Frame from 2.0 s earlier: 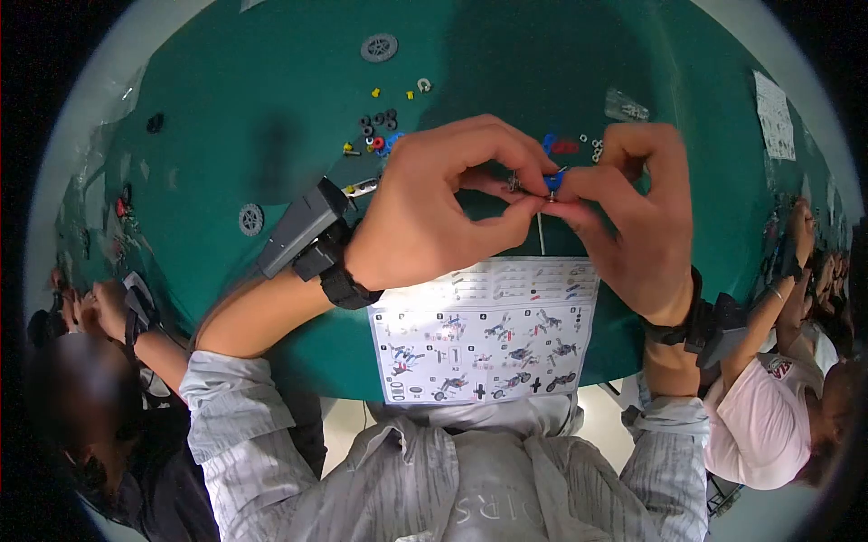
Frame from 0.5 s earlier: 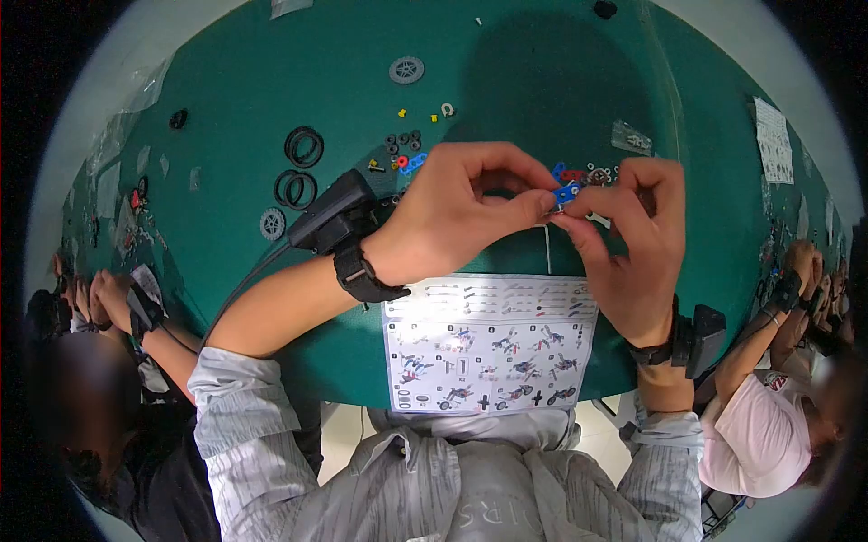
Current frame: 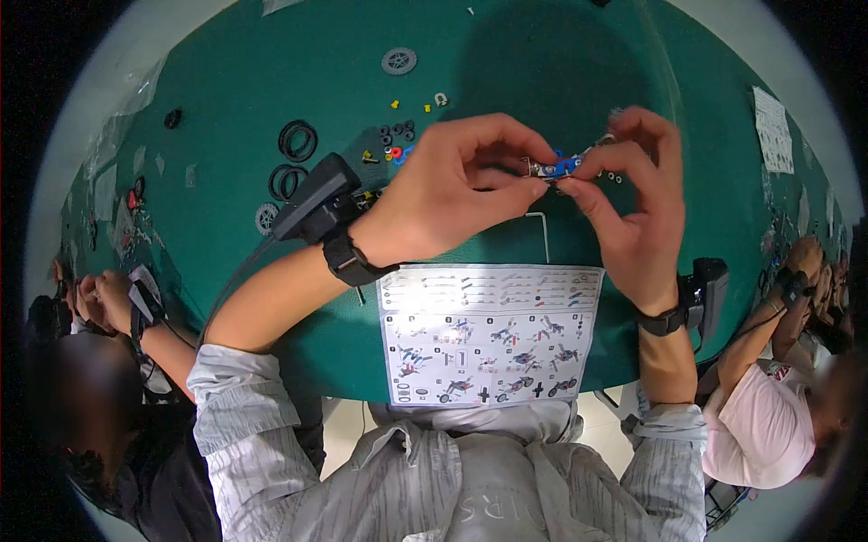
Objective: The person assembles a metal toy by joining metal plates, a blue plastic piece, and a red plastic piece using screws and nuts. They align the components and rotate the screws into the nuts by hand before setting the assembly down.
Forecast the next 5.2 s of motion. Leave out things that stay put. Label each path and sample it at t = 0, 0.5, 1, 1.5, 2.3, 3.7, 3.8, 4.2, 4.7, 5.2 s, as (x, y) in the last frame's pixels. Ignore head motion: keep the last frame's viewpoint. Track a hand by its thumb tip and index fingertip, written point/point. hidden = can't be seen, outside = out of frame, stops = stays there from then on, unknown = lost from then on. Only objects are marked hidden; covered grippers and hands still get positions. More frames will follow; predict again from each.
metal toy assembly with blue and red pieces: (559, 169) (557, 169) (559, 173) (597, 177) (534, 237) (564, 207) (570, 205) (600, 185) (585, 185) (581, 181)
left hand: (539, 187)/(547, 159) (533, 161)/(540, 114) (534, 164)/(542, 135) (508, 178)/(516, 159) (512, 193)/(516, 179) (512, 202)/(519, 185) (510, 198)/(517, 177) (506, 190)/(508, 169) (501, 191)/(498, 172) (498, 193)/(501, 176)
right hand: (569, 186)/(586, 168) (576, 178)/(583, 168) (581, 189)/(588, 170) (598, 201)/(622, 191) (553, 269)/(569, 248) (579, 242)/(601, 229) (583, 236)/(605, 227) (608, 218)/(632, 209) (594, 211)/(617, 206) (594, 204)/(612, 200)

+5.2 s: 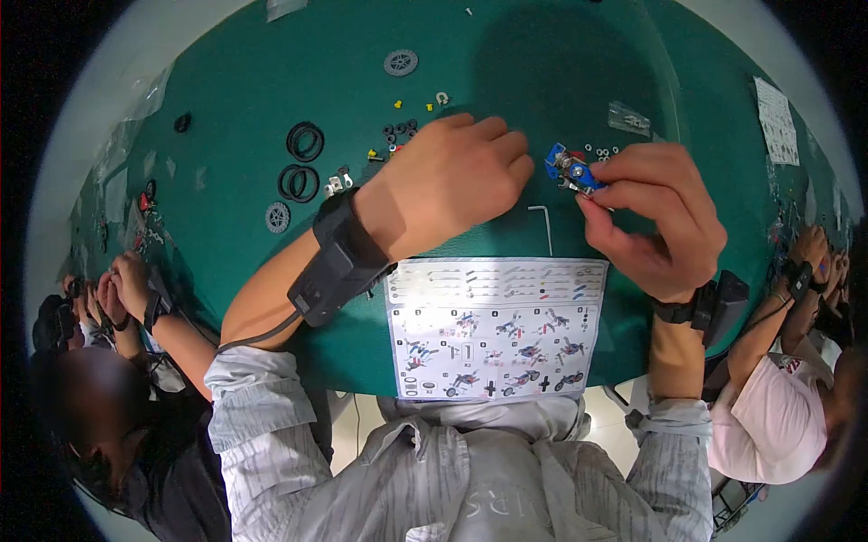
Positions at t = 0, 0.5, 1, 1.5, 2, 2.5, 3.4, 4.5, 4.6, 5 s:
metal toy assembly with blue and red pieces: (576, 173) (580, 169) (577, 171) (577, 172) (572, 199) (568, 198) (586, 180) (593, 179) stops
left hand: (499, 188)/(502, 172) (493, 176)/(497, 160) (486, 174)/(490, 159) (500, 161)/(505, 144) (546, 179)/(568, 175) (538, 193)/(553, 192) (547, 185)/(518, 197) (550, 191)/(531, 200) (549, 192)/(525, 200) (561, 197)/(511, 206)
right hand: (591, 195)/(606, 190) (593, 194)/(610, 187) (593, 194)/(608, 189) (594, 196)/(610, 191) (580, 207)/(598, 200) (573, 213)/(593, 202) (586, 206)/(606, 191) (587, 207)/(610, 193) (587, 209)/(610, 194) (592, 209)/(618, 196)

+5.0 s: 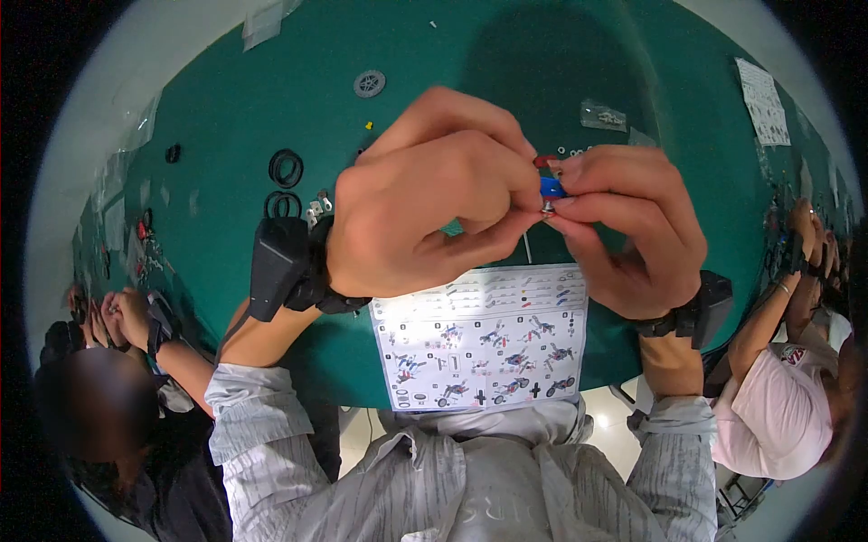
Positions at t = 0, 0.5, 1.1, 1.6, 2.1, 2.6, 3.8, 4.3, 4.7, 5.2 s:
metal toy assembly with blue and red pieces: (549, 190) (552, 189) (550, 184) (544, 177) (531, 182) (525, 180) (527, 186) (544, 185) stops
left hand: (517, 207)/(454, 225) (517, 210)/(465, 218) (515, 203)/(466, 202) (512, 215)/(505, 202) (511, 182)/(507, 194) (509, 174)/(513, 194) (503, 189)/(514, 204) (527, 212)/(539, 203) (528, 221)/(531, 196) (528, 209)/(536, 190)
right hand: (553, 216)/(572, 201) (544, 215)/(562, 198) (547, 210)/(567, 196) (549, 198)/(562, 182) (535, 202)/(546, 184) (531, 207)/(540, 187) (511, 220)/(530, 204) (540, 214)/(558, 192) stops

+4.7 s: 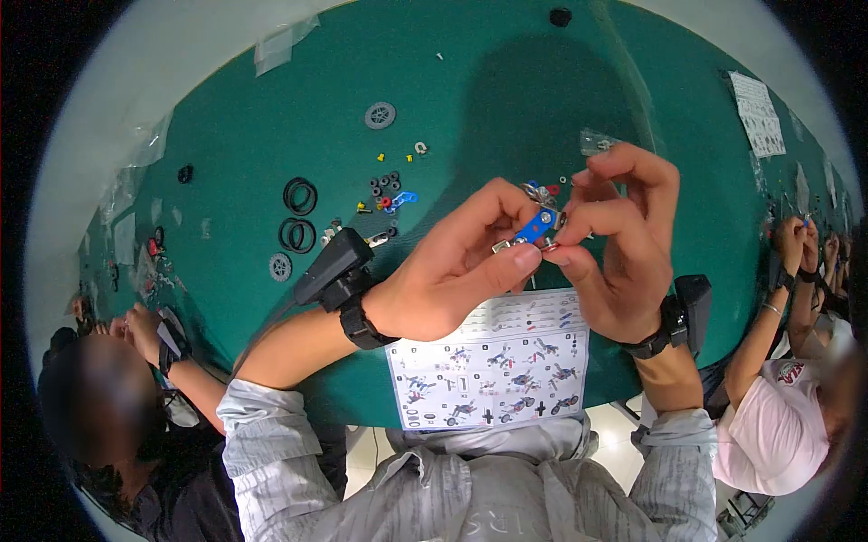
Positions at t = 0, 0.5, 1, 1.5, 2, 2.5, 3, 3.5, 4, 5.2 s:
metal toy assembly with blue and red pieces: (540, 224) (542, 218) (546, 209) (538, 209) (542, 206) (540, 211) (532, 211) (530, 206) (532, 205) (520, 217)
left hand: (533, 255)/(535, 231) (533, 245)/(539, 225) (522, 221)/(546, 188) (523, 214)/(541, 193) (518, 210)/(538, 196) (512, 209)/(546, 198) (511, 208)/(541, 197) (531, 223)/(533, 198) (519, 219)/(514, 202) (508, 244)/(523, 194)
right hand: (543, 251)/(562, 228) (546, 247)/(565, 228) (550, 235)/(568, 220) (540, 236)/(555, 219) stops

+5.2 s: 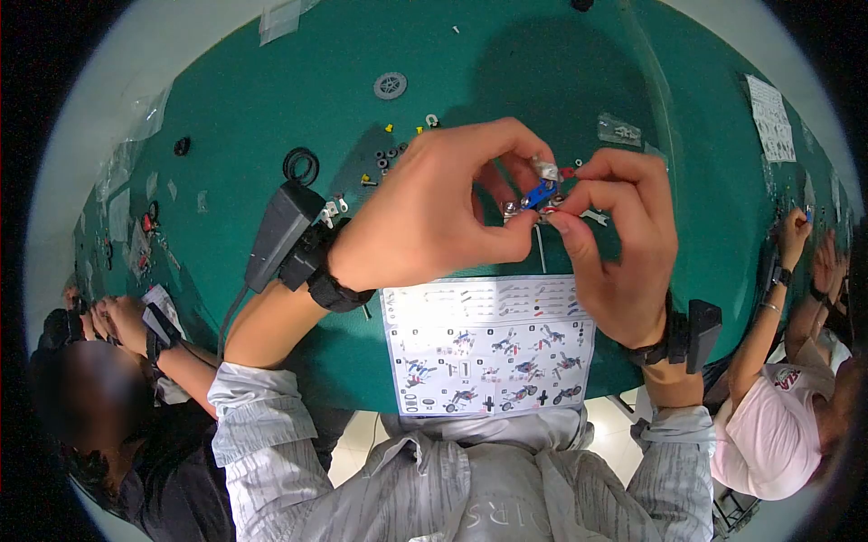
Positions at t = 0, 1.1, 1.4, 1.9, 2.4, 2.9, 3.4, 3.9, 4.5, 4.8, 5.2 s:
metal toy assembly with blue and red pieces: (540, 195) (534, 203) (539, 199) (546, 205) (540, 233) (533, 218) (532, 212) hidden hidden hidden outside
left hand: (525, 223)/(544, 171) (528, 224)/(541, 179) (528, 221)/(544, 180) (531, 227)/(548, 191) (524, 242)/(551, 214) (515, 233)/(544, 199) (519, 230)/(536, 191) unknown
right hand: (561, 217)/(577, 202) (559, 220)/(573, 207) (565, 216)/(579, 202) (570, 219)/(588, 208) (561, 253)/(580, 236) (590, 267)/(623, 241) unknown

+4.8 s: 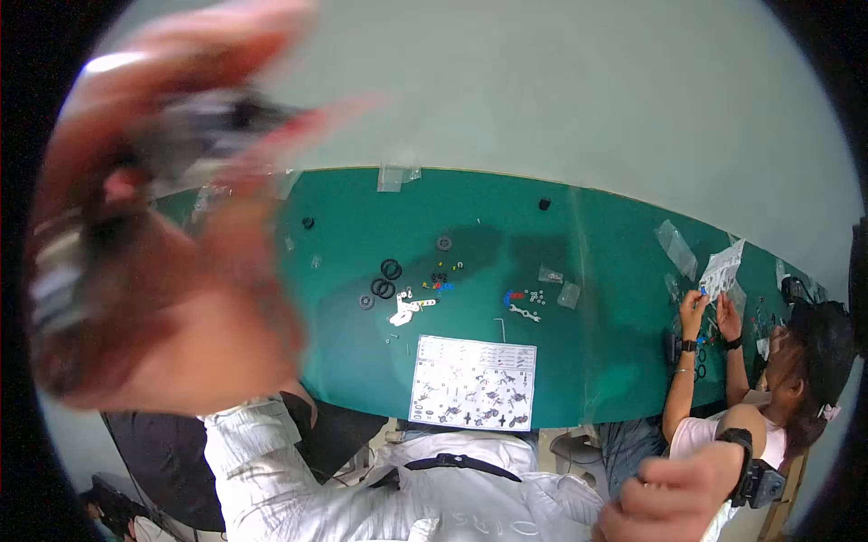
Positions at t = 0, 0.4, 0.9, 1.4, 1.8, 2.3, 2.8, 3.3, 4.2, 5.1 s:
metal toy assembly with blue and red pieces: (197, 142) (512, 332) (463, 341) (444, 339) (430, 327) (418, 279) (404, 224) (449, 243) (461, 250) (475, 265)
left hand: (273, 343)/(245, 333) (515, 349)/(523, 327) (474, 351)/(474, 336) (455, 345)/(456, 330) (435, 335)/(432, 319) (381, 226)/(368, 202) (403, 222)/(392, 198) (452, 251)/(450, 231) (469, 264)/(465, 240) (477, 275)/(477, 255)
right hand: outside/(629, 518) (533, 404)/(543, 395) (516, 359)/(522, 356) (509, 381)/(509, 368) (507, 408)/(503, 384) (440, 395)/(427, 361) (421, 378)/(407, 350) (438, 348)/(437, 324) (678, 358)/(693, 305) (502, 383)/(491, 361)

